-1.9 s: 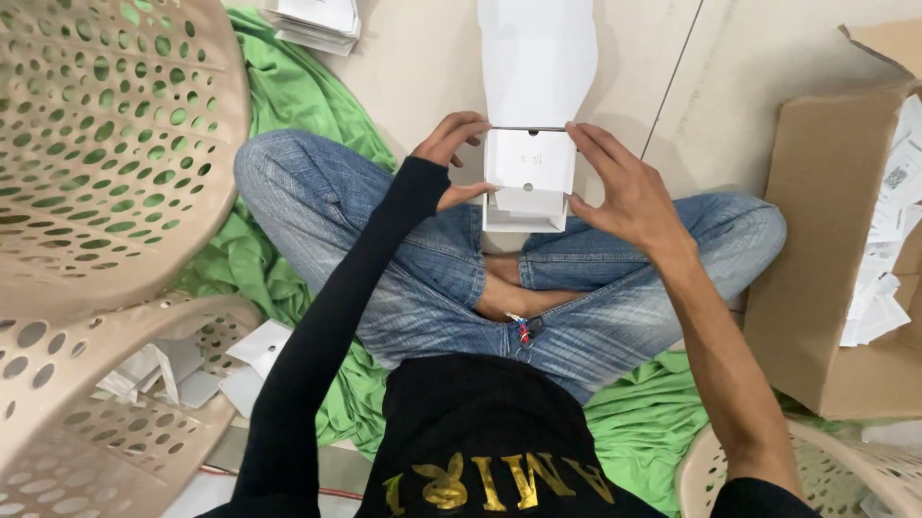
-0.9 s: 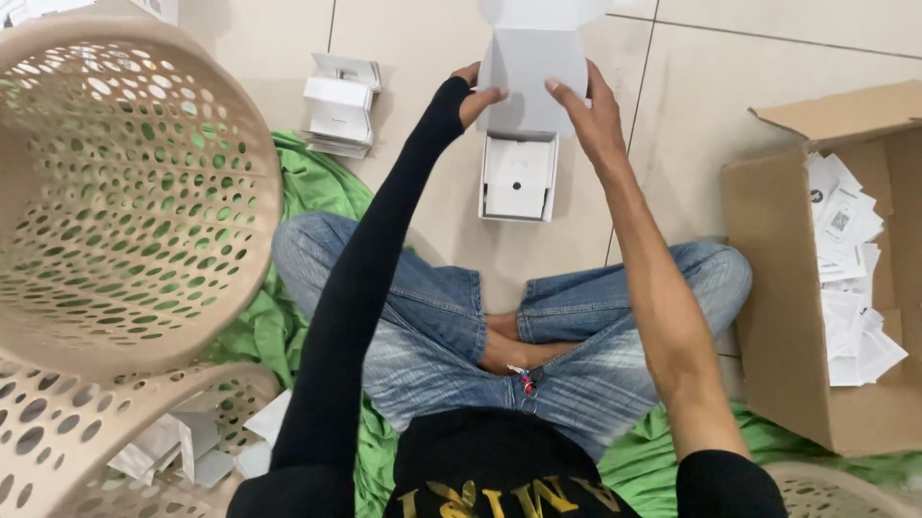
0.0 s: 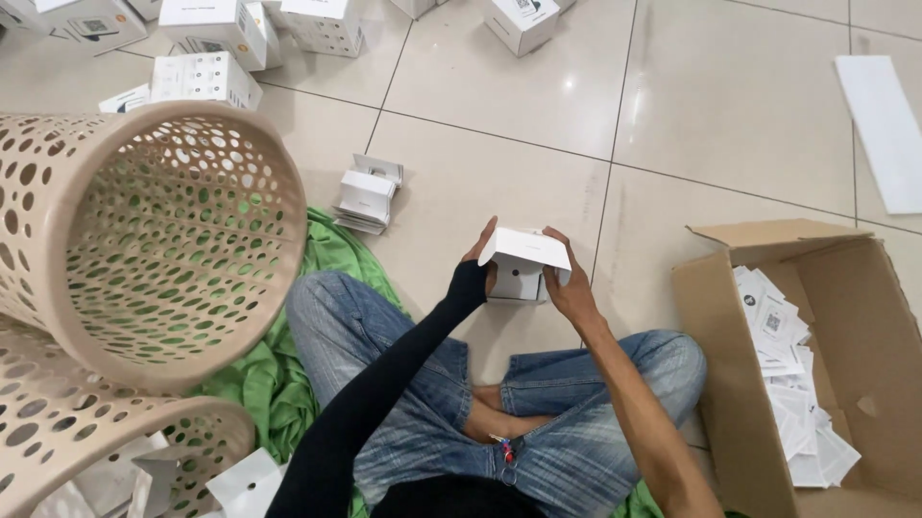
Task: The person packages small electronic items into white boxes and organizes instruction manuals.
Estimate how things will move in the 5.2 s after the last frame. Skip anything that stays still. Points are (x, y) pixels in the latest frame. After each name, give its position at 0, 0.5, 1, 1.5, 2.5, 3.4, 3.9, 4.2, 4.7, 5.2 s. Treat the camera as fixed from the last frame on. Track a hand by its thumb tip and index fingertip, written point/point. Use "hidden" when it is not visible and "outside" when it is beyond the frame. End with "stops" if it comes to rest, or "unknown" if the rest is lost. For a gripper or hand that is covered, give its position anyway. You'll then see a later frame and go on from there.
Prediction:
white product box with flip lid: (520, 268) (536, 272) (610, 73) hidden hidden hidden hidden hidden hidden hidden
white product box with flip lid: hidden hidden hidden hidden (481, 131) (512, 269) (494, 252) stops
white product box with QR code print: (521, 20) (521, 20) (521, 20) (559, 30) (414, 151) (456, 116) stops
bunch of white instruction leaflets: hidden hidden hidden hidden hidden (825, 302) (769, 310) (792, 303) (782, 303) (773, 303)
left hand: (488, 264)/(491, 216) (461, 297)/(517, 268) (546, 192)/(555, 144) (558, 81)/(549, 27) (470, 198)/(462, 182) (561, 251)/(559, 212) (764, 281)/(797, 257) (741, 298)/(771, 263) (747, 300)/(778, 280) (750, 303)/(747, 291)
right hand: (544, 267)/(548, 230) (589, 289)/(555, 257) (567, 221)/(588, 185) (579, 98)/(597, 71) (494, 144)/(509, 112) (733, 316)/(739, 304) (787, 313)/(802, 314) (800, 313)/(805, 314) (826, 316)/(836, 315) (778, 316)/(800, 313)

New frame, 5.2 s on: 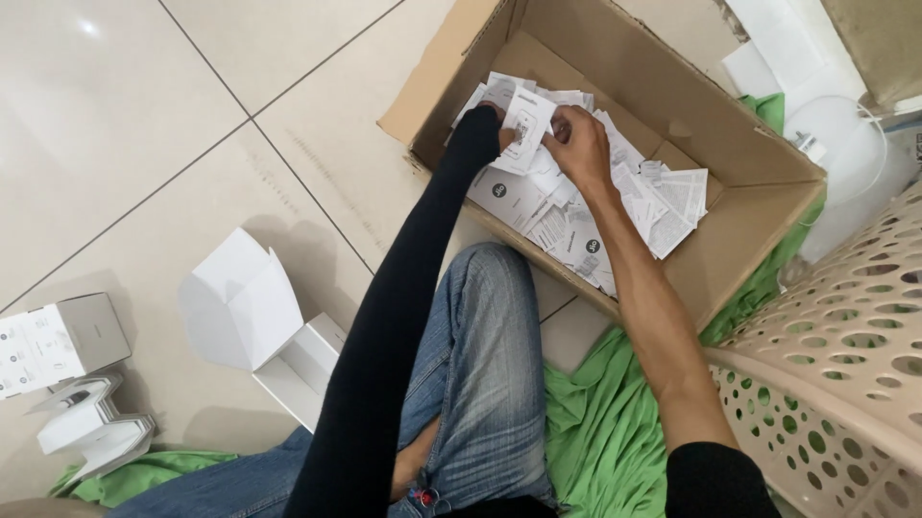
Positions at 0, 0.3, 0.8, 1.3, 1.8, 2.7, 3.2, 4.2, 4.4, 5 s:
bunch of white instruction leaflets: (526, 127) (532, 116) (572, 88) (400, 290) (477, 289) (387, 485) outside outside outside hidden
folded white cardboard insert with slot: hidden hidden hidden hidden hidden hidden hidden outside outside (283, 475)
left hand: (513, 128)/(501, 116) (509, 126)/(500, 109) (555, 103)/(557, 81) (399, 275)/(398, 259) (473, 256)/(467, 234) (416, 290)/(418, 258) (327, 436)/(290, 422) (199, 516)/(242, 483) (273, 513)/(314, 509) (264, 470)/(246, 454)
right hand: (541, 139)/(553, 113) (582, 93)/(585, 86) (625, 84)/(610, 88) (595, 139)/(600, 131) (622, 149)/(649, 127) (462, 324)/(451, 299) (307, 482)/(282, 443) outside outside (280, 455)/(256, 451)

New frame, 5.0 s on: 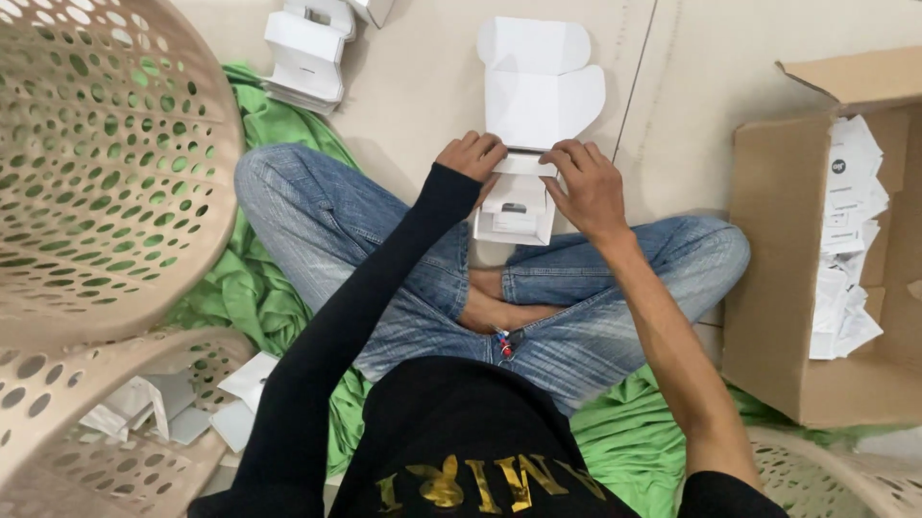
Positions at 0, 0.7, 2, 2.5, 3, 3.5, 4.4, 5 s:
white product box with flip lid: (517, 197) (517, 197) (517, 197) (517, 197) (517, 197) (517, 197) (524, 152) (515, 144)
white cardboard insert with round hole: (252, 380) (227, 426) (460, 369) (454, 331) (522, 155) (516, 127) (515, 182) hidden
left hand: (496, 177)/(504, 153) (218, 426)/(200, 424) (426, 357)/(410, 288) (434, 380)/(409, 318) (479, 176)/(471, 107) (492, 153)/(476, 73) (492, 154)/(474, 100) (443, 179)/(485, 117)
right hand: (546, 182)/(546, 160) (257, 387)/(230, 384) (477, 415)/(477, 401) (497, 332)/(457, 272) (563, 185)/(564, 114) (551, 150)/(575, 64) (557, 149)/(556, 110) (576, 174)/(556, 134)

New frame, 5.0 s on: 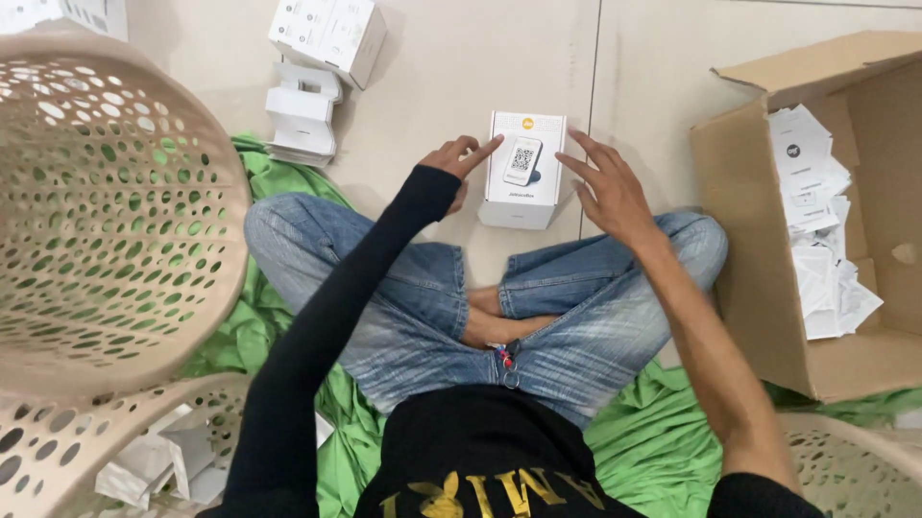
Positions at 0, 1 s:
white product box with QR code print: (329, 36) (505, 53)
left hand: (462, 198)/(498, 144) (473, 169)/(473, 123)
right hand: (576, 188)/(558, 153) (557, 148)/(550, 132)

